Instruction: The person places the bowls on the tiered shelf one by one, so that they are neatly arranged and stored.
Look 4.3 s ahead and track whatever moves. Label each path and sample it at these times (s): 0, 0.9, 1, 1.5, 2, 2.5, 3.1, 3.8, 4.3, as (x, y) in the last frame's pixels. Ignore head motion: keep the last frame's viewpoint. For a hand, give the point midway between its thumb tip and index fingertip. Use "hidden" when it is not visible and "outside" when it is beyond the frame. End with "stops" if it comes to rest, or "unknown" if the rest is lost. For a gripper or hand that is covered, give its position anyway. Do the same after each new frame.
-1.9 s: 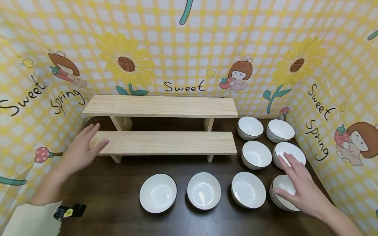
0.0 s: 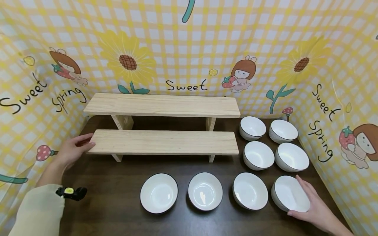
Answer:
white bowl with dark rim: (291, 194) (291, 194) (291, 194) (291, 194) (293, 184) (285, 162) (259, 138) (221, 115) (193, 106)
right hand: (283, 192) (284, 192) (285, 193) (284, 192) (285, 183) (277, 162) (252, 136) (217, 113) (190, 104)

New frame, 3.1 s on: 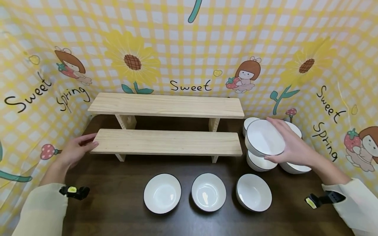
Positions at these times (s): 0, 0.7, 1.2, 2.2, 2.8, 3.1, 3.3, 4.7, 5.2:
white bowl with dark rim: (265, 139) (227, 116) (199, 107) (151, 97) (135, 98) (135, 98) (132, 98) (128, 96) (128, 97)
right hand: (257, 137) (222, 113) (194, 104) (147, 95) (130, 99) (130, 97) (129, 97) (131, 94) (135, 96)

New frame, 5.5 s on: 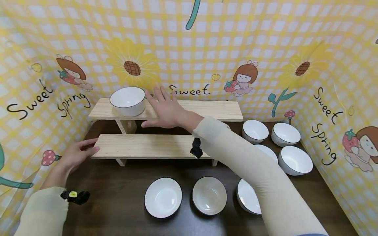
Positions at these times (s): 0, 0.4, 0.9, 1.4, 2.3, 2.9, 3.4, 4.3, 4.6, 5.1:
right hand: (139, 107) (148, 122) (172, 133) (194, 148) (233, 178) (247, 194) (249, 198) (245, 193) (246, 193) (248, 191)

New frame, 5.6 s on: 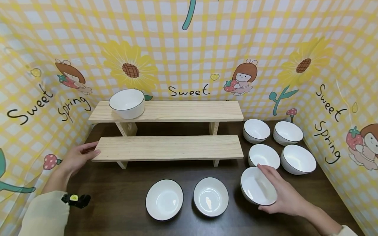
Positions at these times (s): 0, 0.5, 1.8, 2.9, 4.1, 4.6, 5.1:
white bowl with dark rim: (259, 186) (257, 175) (236, 135) (200, 115) (171, 107) (163, 104) (162, 103)
right hand: (250, 184) (249, 173) (229, 133) (194, 111) (166, 104) (158, 102) (156, 100)

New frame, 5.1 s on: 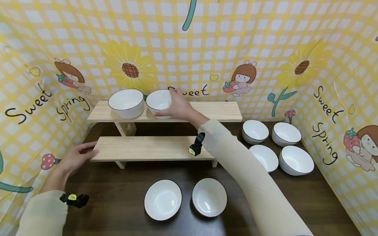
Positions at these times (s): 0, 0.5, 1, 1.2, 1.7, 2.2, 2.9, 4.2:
right hand: (156, 100) (155, 99) (155, 98) (156, 99) (160, 102) (164, 107) (180, 133) (216, 181)

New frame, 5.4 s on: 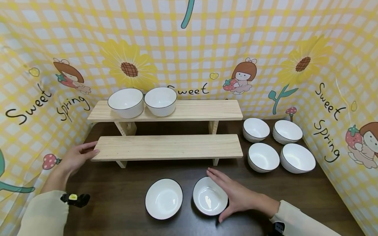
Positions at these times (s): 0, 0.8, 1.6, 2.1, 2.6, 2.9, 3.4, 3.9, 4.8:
white bowl with dark rim: (210, 196) (210, 196) (215, 189) (217, 178) (217, 165) (216, 157) (215, 142) (210, 129) (197, 112)
right hand: (206, 195) (202, 194) (207, 187) (209, 176) (209, 163) (209, 156) (208, 140) (203, 127) (190, 109)

